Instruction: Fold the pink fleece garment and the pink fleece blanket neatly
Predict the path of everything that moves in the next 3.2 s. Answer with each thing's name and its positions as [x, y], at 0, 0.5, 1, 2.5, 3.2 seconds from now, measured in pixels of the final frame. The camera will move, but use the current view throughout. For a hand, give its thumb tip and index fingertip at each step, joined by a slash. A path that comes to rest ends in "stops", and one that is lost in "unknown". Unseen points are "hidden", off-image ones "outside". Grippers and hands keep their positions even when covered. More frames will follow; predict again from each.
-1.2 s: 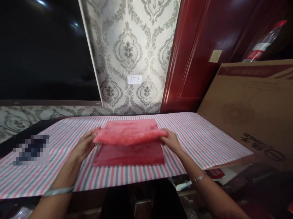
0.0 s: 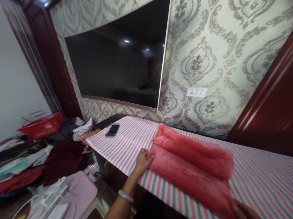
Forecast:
pink fleece garment: [191, 165] [191, 165] [188, 164] [183, 157] [183, 157]
left hand: [153, 155]/[150, 159] [150, 156]/[148, 160] [148, 152]/[148, 159] [152, 145]/[147, 137] [153, 148]/[160, 143]

